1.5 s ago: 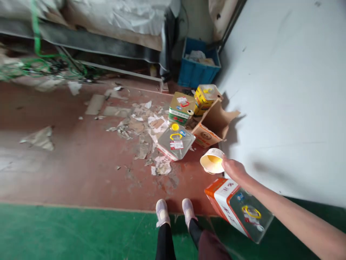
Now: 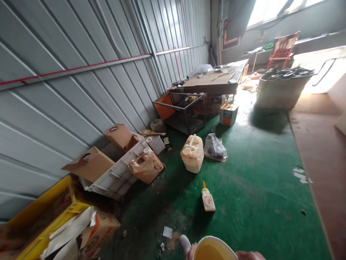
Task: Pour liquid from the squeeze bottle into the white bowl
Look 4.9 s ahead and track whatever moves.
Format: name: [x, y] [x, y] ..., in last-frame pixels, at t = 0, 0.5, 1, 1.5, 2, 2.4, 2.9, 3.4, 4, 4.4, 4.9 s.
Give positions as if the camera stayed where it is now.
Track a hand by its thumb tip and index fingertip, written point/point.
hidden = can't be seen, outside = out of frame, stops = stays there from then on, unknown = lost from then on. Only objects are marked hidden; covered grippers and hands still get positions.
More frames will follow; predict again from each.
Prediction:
white paper bowl: hidden hidden [186, 144] [191, 148] [184, 154] [189, 170] [190, 182] [186, 191] [188, 195] [186, 202] [183, 209]
large white plastic jug: [192, 153] [192, 153] [192, 153] [190, 152] [191, 149] [192, 148] [189, 150] [187, 153] [185, 157] [185, 160] [186, 163]

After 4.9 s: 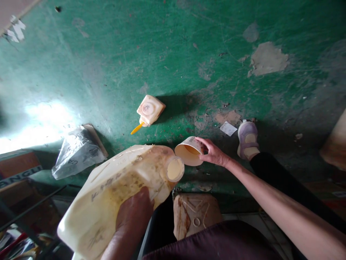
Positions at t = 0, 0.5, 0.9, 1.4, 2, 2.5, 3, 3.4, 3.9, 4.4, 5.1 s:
white paper bowl: [190, 152] [192, 148] [193, 148] [194, 145] [193, 143] [191, 144] [193, 143] [195, 142] [197, 140] [197, 142] [187, 156]
large white plastic jug: [118, 199] [126, 192] [131, 187] [137, 181] [138, 178] [138, 177] [141, 174] [144, 172] [147, 169] [143, 172] [114, 194]
left hand: [146, 200]/[146, 200] [153, 195]/[153, 196] [157, 191]/[156, 192] [162, 187]/[159, 184] [163, 187]/[160, 186] [162, 186]/[159, 186] [166, 184]/[161, 184] [169, 185]/[163, 179] [171, 184]/[164, 178] [166, 186]/[159, 184] [143, 208]/[138, 203]
right hand: [200, 157]/[195, 138] [202, 154]/[198, 136] [202, 151]/[198, 136] [202, 149]/[197, 134] [200, 145]/[195, 133] [199, 146]/[193, 135] [201, 146]/[195, 134] [203, 144]/[197, 133] [205, 142]/[198, 132] [208, 143]/[199, 133] [201, 156]/[191, 143]

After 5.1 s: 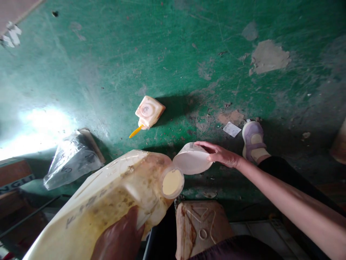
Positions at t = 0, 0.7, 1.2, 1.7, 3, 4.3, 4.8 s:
small white plastic bottle: [149, 112] [149, 112] [149, 112] [149, 112] [144, 113] [144, 117] [144, 117]
white paper bowl: [192, 159] [139, 219] [80, 252] [75, 159] [159, 109] [174, 100] [172, 109]
large white plastic jug: [108, 207] hidden hidden [106, 168] stops
yellow-handled brush: [136, 131] [136, 131] [136, 131] [136, 131] [136, 131] [167, 118] [161, 122]
right hand: [208, 159]/[195, 144] [153, 229]/[149, 182] outside/[90, 207] [60, 152]/[87, 125] [166, 102]/[161, 96] [181, 95]/[175, 88] [178, 104]/[173, 99]

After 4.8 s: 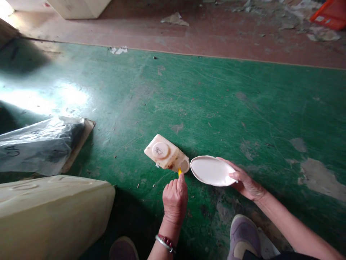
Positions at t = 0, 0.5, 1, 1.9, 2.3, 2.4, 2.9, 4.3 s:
white paper bowl: [214, 170] [207, 172] [205, 172] [204, 172] [203, 172] stops
left hand: [180, 181]/[183, 176] [178, 181]/[179, 176] [177, 180]/[177, 177] [177, 180]/[176, 177] stops
right hand: [230, 172]/[218, 159] [221, 173]/[212, 161] [219, 173]/[212, 162] [217, 173]/[211, 161] [216, 172]/[211, 161] [216, 172]/[211, 161] [216, 171]/[211, 159] [212, 170]/[209, 159]

